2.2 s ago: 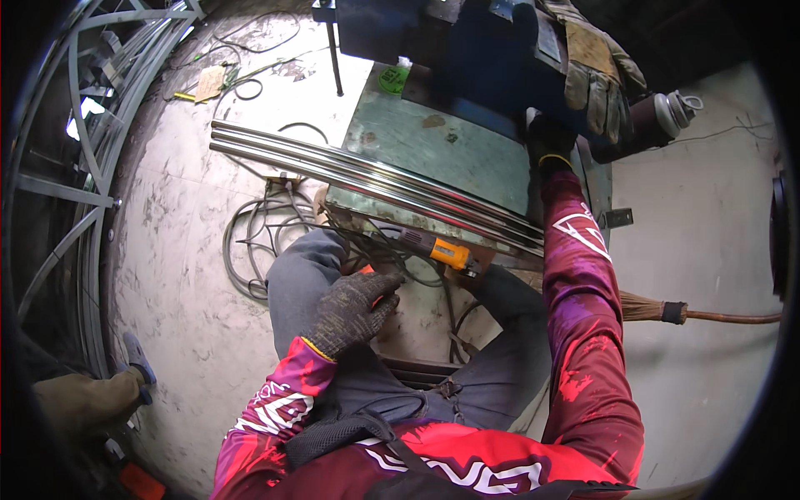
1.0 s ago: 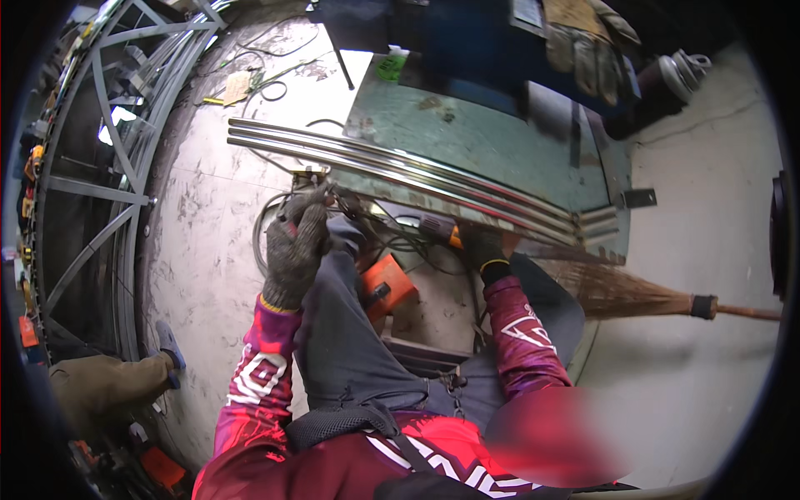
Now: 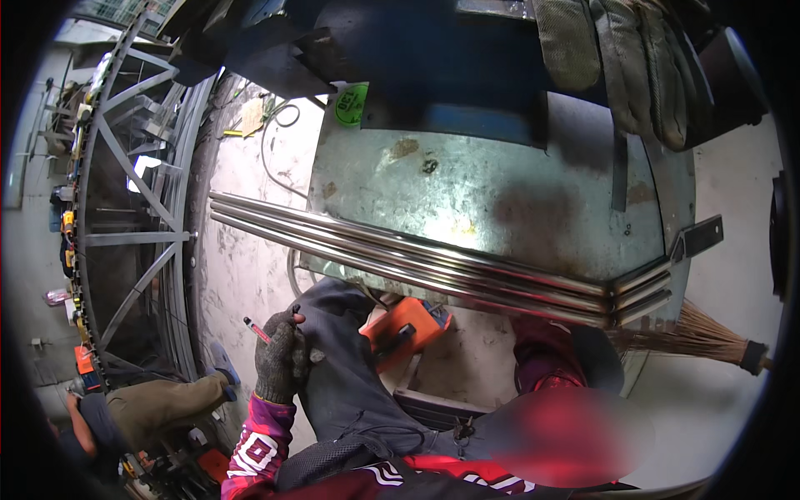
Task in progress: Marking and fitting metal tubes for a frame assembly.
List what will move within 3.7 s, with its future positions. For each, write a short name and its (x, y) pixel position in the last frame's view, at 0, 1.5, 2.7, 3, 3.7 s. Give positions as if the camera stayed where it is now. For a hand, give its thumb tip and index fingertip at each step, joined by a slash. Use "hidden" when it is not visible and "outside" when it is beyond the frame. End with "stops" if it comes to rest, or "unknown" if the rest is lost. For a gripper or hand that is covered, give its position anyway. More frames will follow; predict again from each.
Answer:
bunch of bent steel tubes: (431, 269) (443, 162) (195, 160) (188, 224) (132, 192)
flat metal sheet with folded edge: hidden (542, 481) (555, 386) (576, 287) (577, 307)
left hand: (280, 323)/(297, 318) (463, 279)/(490, 221) (174, 313)/(171, 291) (200, 350)/(192, 331) (134, 402)/(118, 381)
right hand: (416, 223)/(420, 211) outside (529, 455)/(538, 461) (548, 372)/(557, 371) (506, 380)/(532, 349)

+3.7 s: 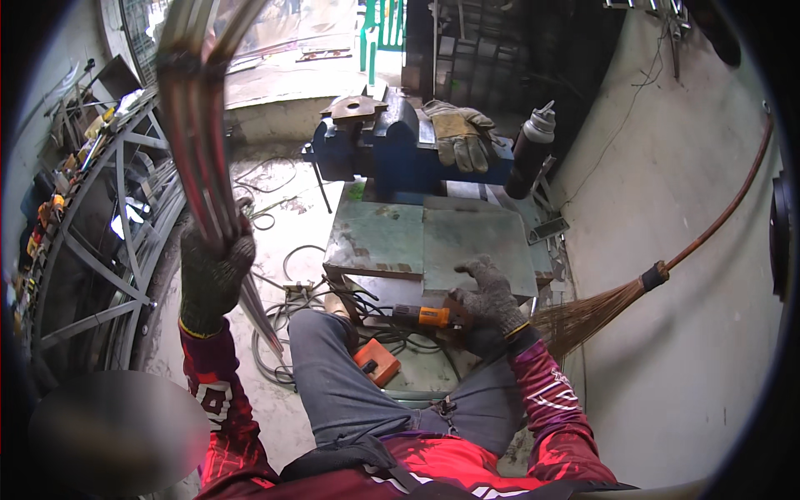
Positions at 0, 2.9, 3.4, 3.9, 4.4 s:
bunch of bent steel tubes: (210, 187) (401, 399) (399, 403) (424, 410) (426, 409)
left hand: (249, 240)/(250, 220) (404, 396)/(404, 376) (405, 414)/(410, 387) (426, 420)/(436, 395) (433, 423)/(441, 400)

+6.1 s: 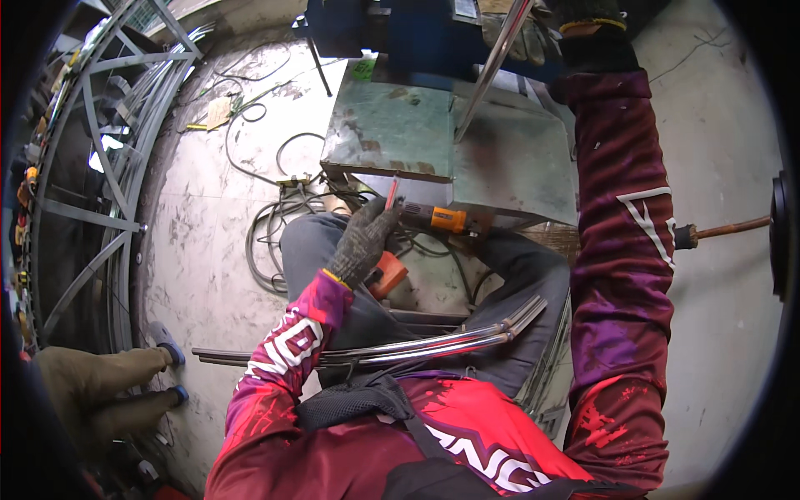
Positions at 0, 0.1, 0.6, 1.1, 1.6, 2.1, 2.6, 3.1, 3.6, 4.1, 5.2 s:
single bent steel tube: (496, 56) (497, 55) (501, 50) (499, 51) (496, 49) (495, 44) (497, 46) (496, 42) (490, 43) (487, 42) (495, 42)
marker pen: (391, 195) (389, 166) (400, 131) (411, 126) (421, 98) (398, 89) (391, 93) (395, 108) (400, 124) (406, 132) (423, 126)
left hand: (394, 219)/(400, 216) (392, 192)/(390, 183) (389, 141)/(381, 140) (397, 137)/(393, 122) (417, 113)/(407, 107) (414, 104)/(405, 103) (405, 95)/(398, 108) (379, 78)/(376, 84) (412, 115)/(415, 121) (419, 124)/(422, 125) (410, 136)/(417, 124)

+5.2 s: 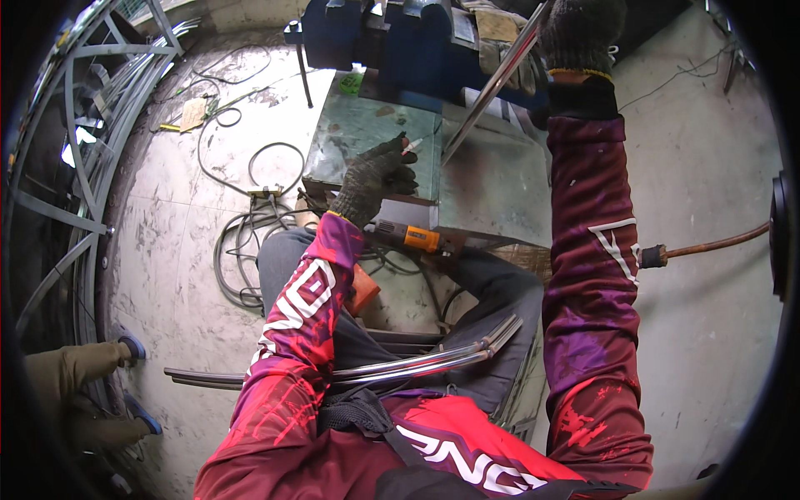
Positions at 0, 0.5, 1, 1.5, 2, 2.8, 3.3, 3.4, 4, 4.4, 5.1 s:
left hand: (397, 155)/(404, 143) (408, 162)/(414, 141) stops

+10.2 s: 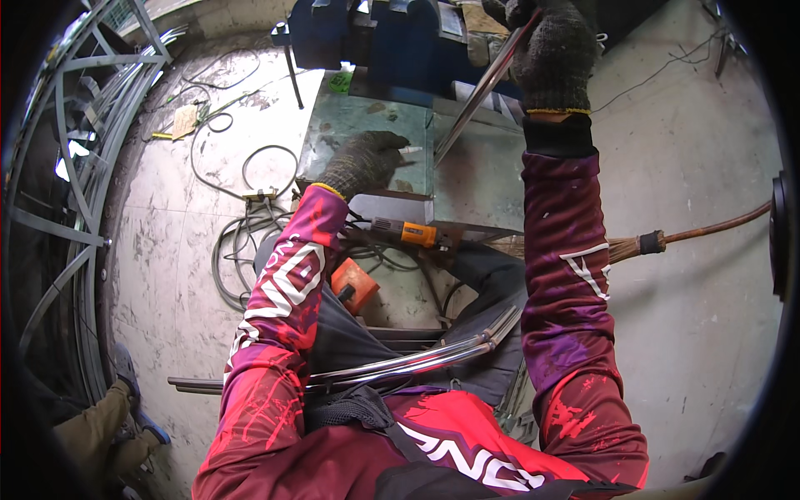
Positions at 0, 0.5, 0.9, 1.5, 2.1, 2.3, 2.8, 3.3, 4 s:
single bent steel tube: (496, 67) (490, 64) (491, 64) (484, 62) (493, 63) (485, 64) (494, 67) (498, 70) (584, 94)
marker pen: (409, 150) (414, 150) (413, 152) (411, 154) (416, 147) (410, 150) (414, 154) (415, 156) (386, 178)
left hand: (397, 155)/(401, 143) (407, 157)/(407, 148) (400, 156)/(405, 146) (403, 158)/(405, 149) (405, 152)/(406, 143) (400, 155)/(404, 145) (403, 158)/(406, 149) (405, 162)/(408, 153) (375, 186)/(379, 169)
right hand: outside outside outside outside outside outside outside outside (620, 65)/(617, 62)

